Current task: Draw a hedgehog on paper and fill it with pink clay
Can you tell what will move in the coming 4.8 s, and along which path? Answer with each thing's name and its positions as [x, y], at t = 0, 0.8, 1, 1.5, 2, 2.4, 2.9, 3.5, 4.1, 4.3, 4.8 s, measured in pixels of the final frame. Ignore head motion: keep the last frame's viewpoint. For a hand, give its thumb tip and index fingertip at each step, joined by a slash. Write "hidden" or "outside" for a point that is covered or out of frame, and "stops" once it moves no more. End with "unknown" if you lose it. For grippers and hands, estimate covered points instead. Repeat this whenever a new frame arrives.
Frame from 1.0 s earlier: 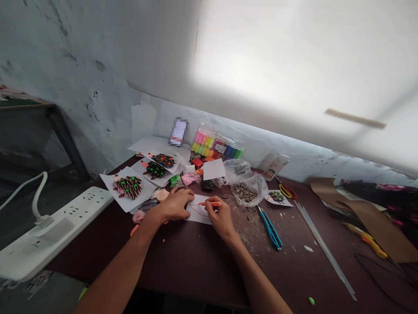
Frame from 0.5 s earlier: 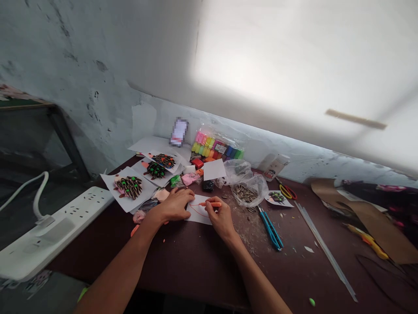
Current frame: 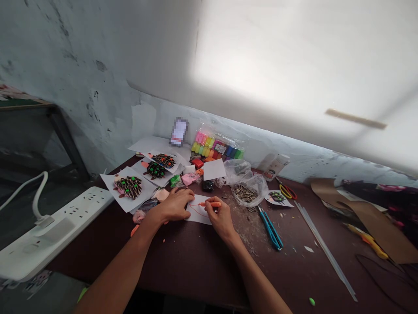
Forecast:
orange marker pen: [210, 204] [209, 205] [209, 205] [210, 205] [210, 205] [211, 205] [212, 207] [210, 210] [212, 209] [217, 208] [223, 208]
right hand: [206, 201]/[203, 206] [206, 202]/[204, 206] [206, 201]/[203, 206] [206, 201]/[204, 206] [206, 202]/[203, 207] [208, 202]/[206, 209] [208, 203]/[206, 209] [206, 207]/[202, 213] [208, 205]/[205, 213] [215, 202]/[213, 213] [221, 198]/[221, 210]

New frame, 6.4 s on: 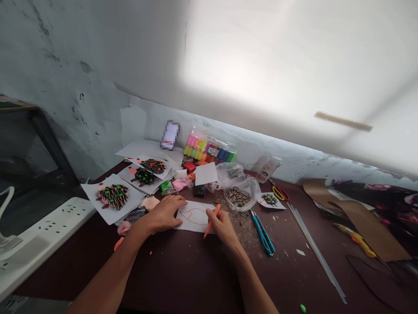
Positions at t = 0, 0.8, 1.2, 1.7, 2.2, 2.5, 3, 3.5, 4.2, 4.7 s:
orange marker pen: [212, 221] [217, 218] [224, 210] [221, 211] [220, 209] [215, 215] [205, 219] [202, 221] [204, 220] [210, 219]
left hand: [177, 220]/[188, 206] [176, 212]/[187, 204] [180, 198]/[187, 198] [184, 200]/[188, 201] stops
right hand: [205, 208]/[210, 222] [211, 206]/[215, 220] [220, 210]/[221, 215] [222, 212]/[223, 216] [221, 209]/[223, 217] [214, 204]/[217, 215] [201, 214]/[196, 222] [198, 216]/[195, 224] [200, 216]/[198, 224] [207, 213]/[205, 224]

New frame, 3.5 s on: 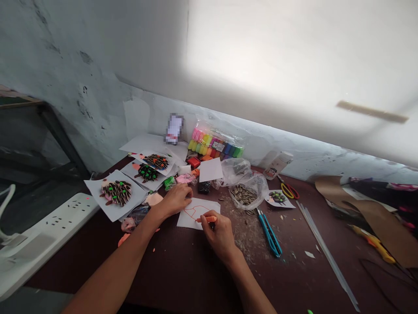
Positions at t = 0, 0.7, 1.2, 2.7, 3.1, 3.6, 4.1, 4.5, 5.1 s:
orange marker pen: [206, 220] [208, 219] [214, 218] [231, 209] [227, 211] hidden hidden hidden hidden
left hand: [188, 199]/[190, 200] [188, 199]/[190, 200] [188, 199]/[190, 199] [187, 198]/[190, 199] [188, 189]/[192, 191] [186, 187]/[192, 186] [184, 197]/[190, 198] [187, 192]/[191, 195] [187, 197]/[193, 197]
right hand: [202, 215]/[198, 222] [204, 214]/[201, 223] [211, 212]/[208, 222] [230, 210]/[227, 218] [228, 210]/[229, 213] [228, 210]/[224, 210] [220, 206]/[218, 205] [222, 203]/[219, 204] [218, 201]/[214, 199]

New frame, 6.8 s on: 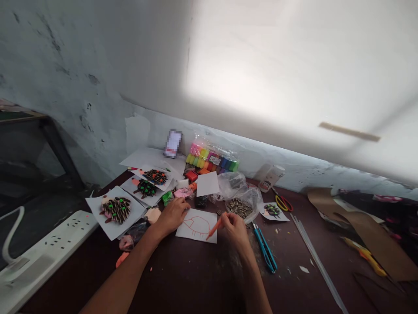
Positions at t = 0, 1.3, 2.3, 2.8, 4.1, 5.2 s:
orange marker pen: [217, 226] [210, 218] [208, 221] [206, 221] [203, 221] [198, 224]
right hand: [220, 213]/[220, 224] [211, 207]/[213, 217] [202, 214]/[198, 220] [201, 215]/[200, 223] [198, 216]/[196, 222] [193, 218]/[190, 223]

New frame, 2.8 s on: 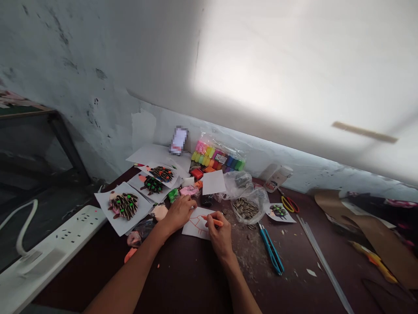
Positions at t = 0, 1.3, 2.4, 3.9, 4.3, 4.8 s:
right hand: [208, 214]/[206, 222] [205, 215]/[203, 221] [200, 217]/[197, 222] [202, 218]/[202, 227] stops

